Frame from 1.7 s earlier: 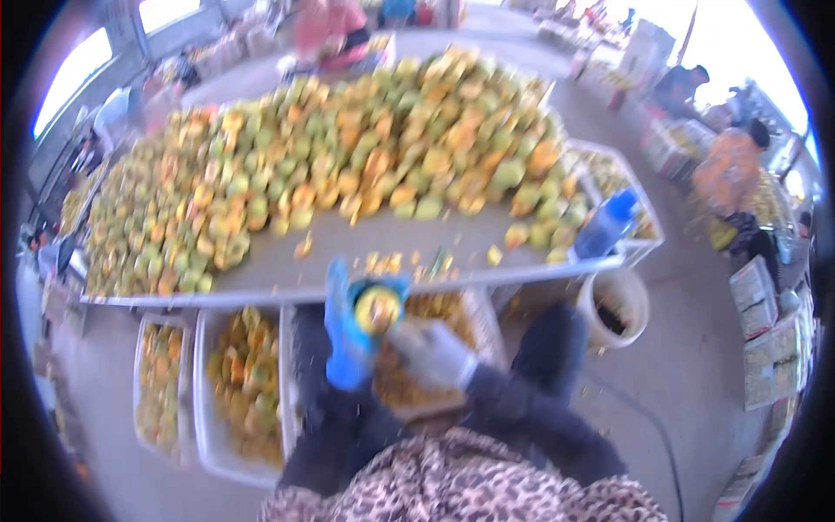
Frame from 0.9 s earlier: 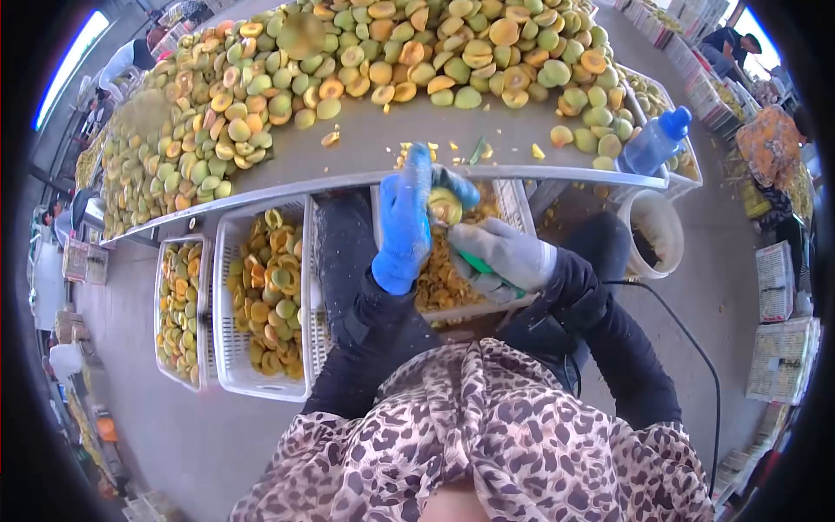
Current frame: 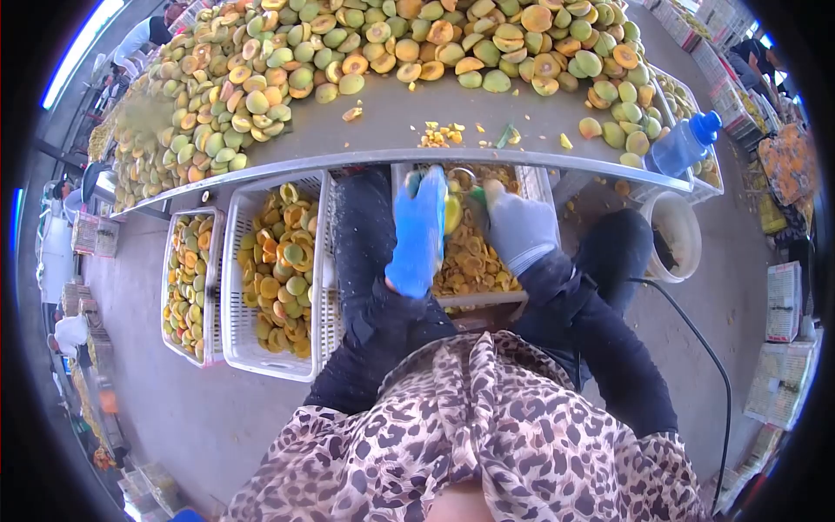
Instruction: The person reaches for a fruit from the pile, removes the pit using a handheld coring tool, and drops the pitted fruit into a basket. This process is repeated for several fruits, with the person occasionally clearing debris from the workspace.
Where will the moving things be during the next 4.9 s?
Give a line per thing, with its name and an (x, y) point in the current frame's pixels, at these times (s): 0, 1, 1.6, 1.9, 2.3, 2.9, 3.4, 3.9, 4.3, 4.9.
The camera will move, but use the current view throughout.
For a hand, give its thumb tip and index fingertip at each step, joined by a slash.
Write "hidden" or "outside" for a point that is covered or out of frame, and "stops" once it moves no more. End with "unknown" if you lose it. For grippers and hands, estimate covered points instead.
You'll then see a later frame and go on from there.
green-handled coring tool: (476, 193) (478, 174) (471, 208) (483, 247) (500, 202) (508, 214) (473, 263) (496, 144) (470, 183) (505, 238)
peach half: (408, 73) (426, 100) (452, 182) (462, 195) (439, 184) hidden hidden hidden hidden hidden
peach half: (432, 70) (432, 70) (432, 70) (432, 70) (432, 70) (432, 70) (432, 70) (472, 90) (455, 155) (472, 181)
left hand: (436, 178)/(442, 175) (436, 99)/(429, 101) (432, 142)/(450, 136) (468, 182)/(467, 138) (423, 154)/(439, 157) (349, 197)/(337, 205) (419, 69)/(409, 66) (466, 90)/(470, 87) (434, 118)/(463, 124) (454, 137)/(473, 148)
right hand: (482, 195)/(501, 201) (474, 177)/(476, 185) (468, 207)/(464, 225) (472, 222)/(478, 265) (489, 211)/(498, 222) (501, 213)/(516, 223) (471, 261)/(479, 259) (495, 146)/(486, 166) (470, 189)/(460, 202) (490, 219)/(509, 259)

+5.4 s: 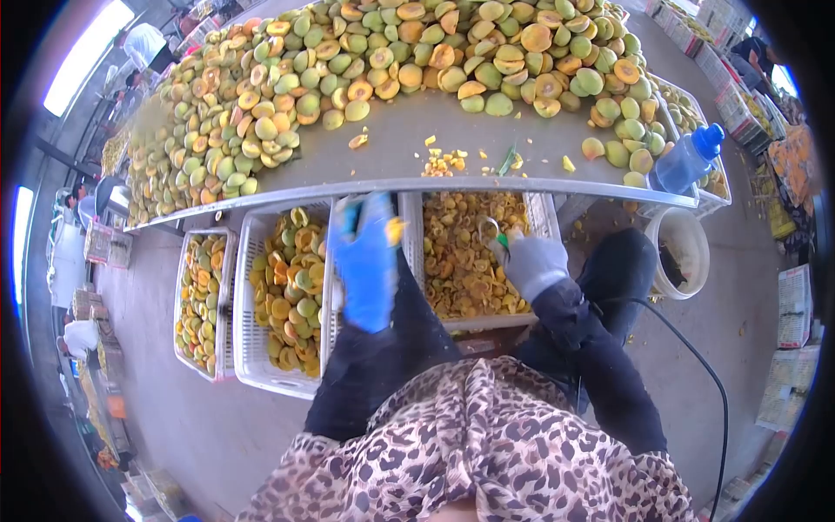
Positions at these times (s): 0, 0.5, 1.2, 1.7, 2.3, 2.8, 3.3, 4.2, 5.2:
green-handled coring tool: (501, 240) (482, 281) (480, 194) (459, 242) (484, 261) (475, 221) (499, 260) (509, 194) (506, 281)
peach half: (471, 89) (465, 113) (451, 174) (445, 227) (462, 224) (442, 223) hidden hidden hidden
peach half: (472, 103) (472, 103) (472, 103) (472, 103) (472, 103) (472, 103) (472, 103) (489, 178) (486, 229)
left hand: (377, 199)/(379, 204) (475, 101)/(475, 76) (426, 144)/(463, 152) (443, 170)/(466, 190) (439, 180)/(474, 190) (416, 199)/(435, 189) (286, 230)/(279, 228) (478, 138)/(505, 145) (487, 176)/(501, 229)
right hand: (496, 242)/(514, 247) (477, 278)/(489, 279) (478, 205)/(487, 204) (455, 246)/(465, 252) (478, 240)/(483, 286) (470, 229)/(493, 235) (491, 260)/(510, 265) (511, 204)/(507, 215) (498, 255)/(505, 299)

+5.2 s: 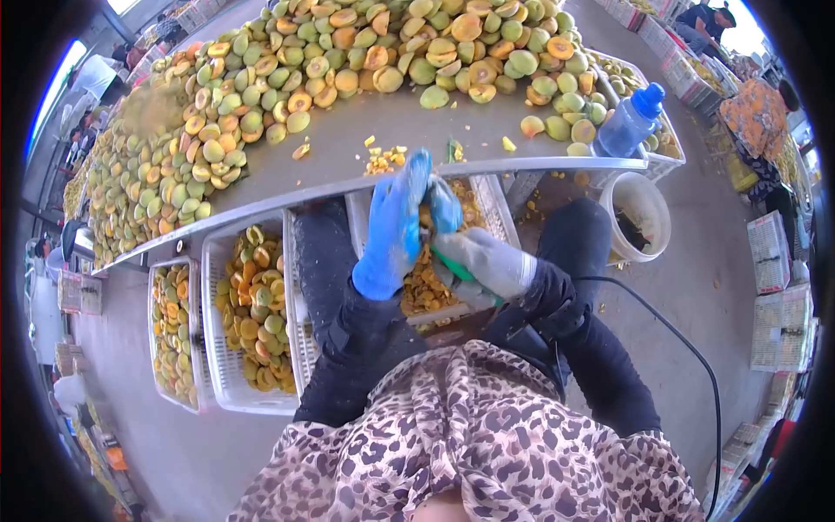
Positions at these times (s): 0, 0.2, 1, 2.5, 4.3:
green-handled coring tool: (450, 261) (453, 266) (474, 228) (433, 191) hidden
peach half: (434, 97) (434, 97) (434, 97) (388, 175) (367, 247)
left hand: (414, 160)/(436, 210) (403, 163)/(417, 182) (276, 239)/(272, 234) (362, 151)/(396, 147) (348, 235)/(348, 227)
right hand: (438, 236)/(453, 279) (449, 243)/(461, 291) (462, 230)/(480, 226) (424, 203)/(416, 216) (460, 214)/(477, 217)

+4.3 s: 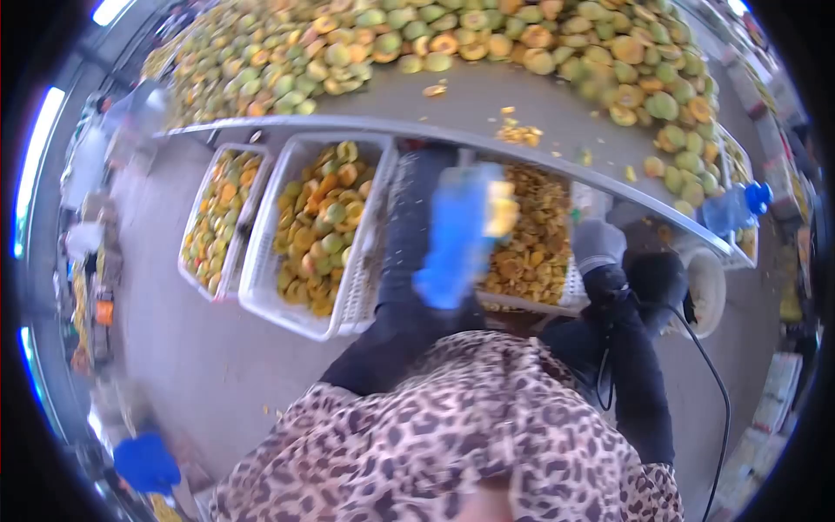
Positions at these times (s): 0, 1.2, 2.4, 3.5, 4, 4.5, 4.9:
green-handled coring tool: hidden (556, 251) (539, 215) (587, 243) (557, 203) (545, 233) (564, 183)
peach half: hidden hidden (530, 193) (559, 175) (532, 203) hidden hidden
peach half: hidden hidden (495, 129) (495, 129) (495, 129) (503, 116) (510, 106)
left hand: (484, 189)/(485, 182) (581, 116)/(575, 92) (536, 126)/(554, 164) (565, 156)/(573, 158) (532, 200)/(525, 167) (504, 127)/(492, 112) (507, 91)/(513, 93)
right hand: (570, 217)/(581, 227) (548, 251)/(561, 256) (539, 219)/(546, 228) (598, 220)/(585, 262) (554, 208)/(571, 213) (540, 235)/(554, 239) (560, 190)/(563, 192)

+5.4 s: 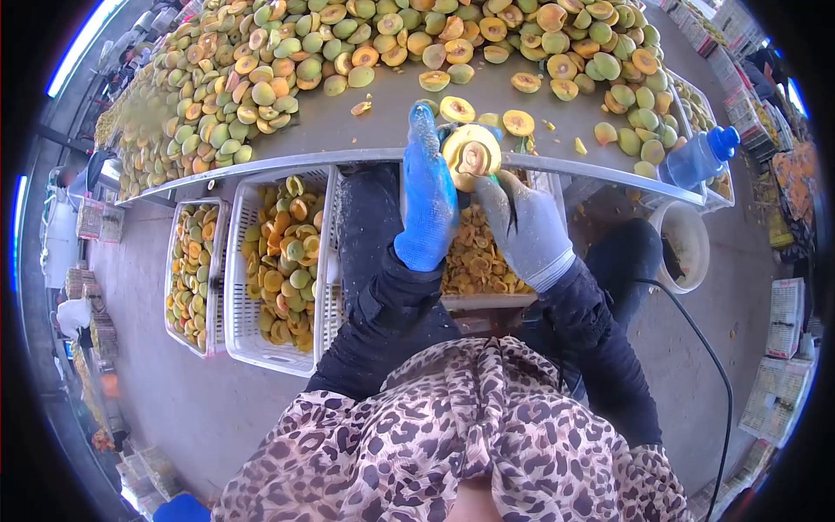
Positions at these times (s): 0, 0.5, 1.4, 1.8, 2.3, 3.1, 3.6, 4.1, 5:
green-handled coring tool: (491, 180) (490, 203) (494, 233) (506, 272) (499, 278) (516, 241) (482, 215) (544, 222) (499, 189)
peach half: (471, 155) (469, 188) (469, 223) (483, 228) (478, 225) (438, 185) (453, 234) hidden hidden
peach half: (457, 110) (457, 110) (457, 110) (457, 110) (457, 110) (457, 110) (457, 110) (457, 110) (483, 169)
left hand: (457, 137)/(438, 114) (475, 177)/(460, 125) (437, 162)/(484, 177) (456, 168)/(501, 186) (441, 165)/(493, 193) (407, 163)/(440, 156) (423, 184)/(465, 198) (340, 210)/(329, 201) (467, 156)/(461, 130)
right hand: (479, 187)/(497, 191) (481, 219)/(502, 215) (487, 243)/(491, 244) (495, 243)/(497, 287) (490, 247)/(498, 295) (502, 241)/(522, 241) (480, 227)/(499, 216) (537, 221)/(553, 221) (492, 198)/(501, 200)

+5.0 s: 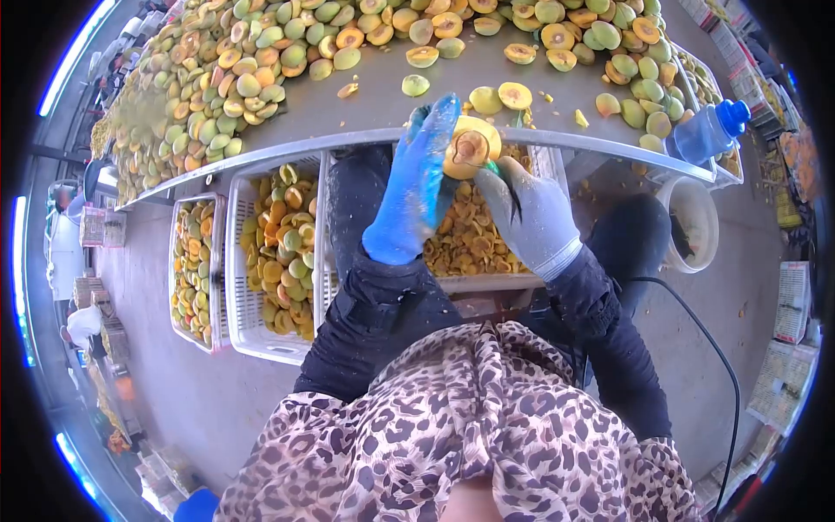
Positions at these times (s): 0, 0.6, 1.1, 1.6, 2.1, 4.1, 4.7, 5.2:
green-handled coring tool: (491, 167) (473, 220) (470, 237) (461, 234) (488, 267) (515, 200) (500, 185) (465, 182)
peach half: (471, 146) (455, 191) (451, 216) (456, 197) (463, 204) hidden hidden hidden
peach half: (415, 85) (415, 85) (415, 85) (415, 85) (415, 85) (415, 85) (428, 83) (447, 156)
left hand: (453, 133)/(446, 106) (385, 125)/(443, 157) (425, 148)/(468, 167) (439, 154)/(459, 151) (418, 169)/(472, 169) (301, 218)/(297, 204) (430, 75)/(432, 72) (403, 117)/(460, 123)
right hand: (482, 178)/(494, 179) (461, 230)/(479, 228) (456, 253)/(469, 246) (458, 242)/(467, 276) (475, 238)/(475, 289) (508, 201)/(525, 205) (493, 193)/(504, 192) (458, 188)/(464, 203)

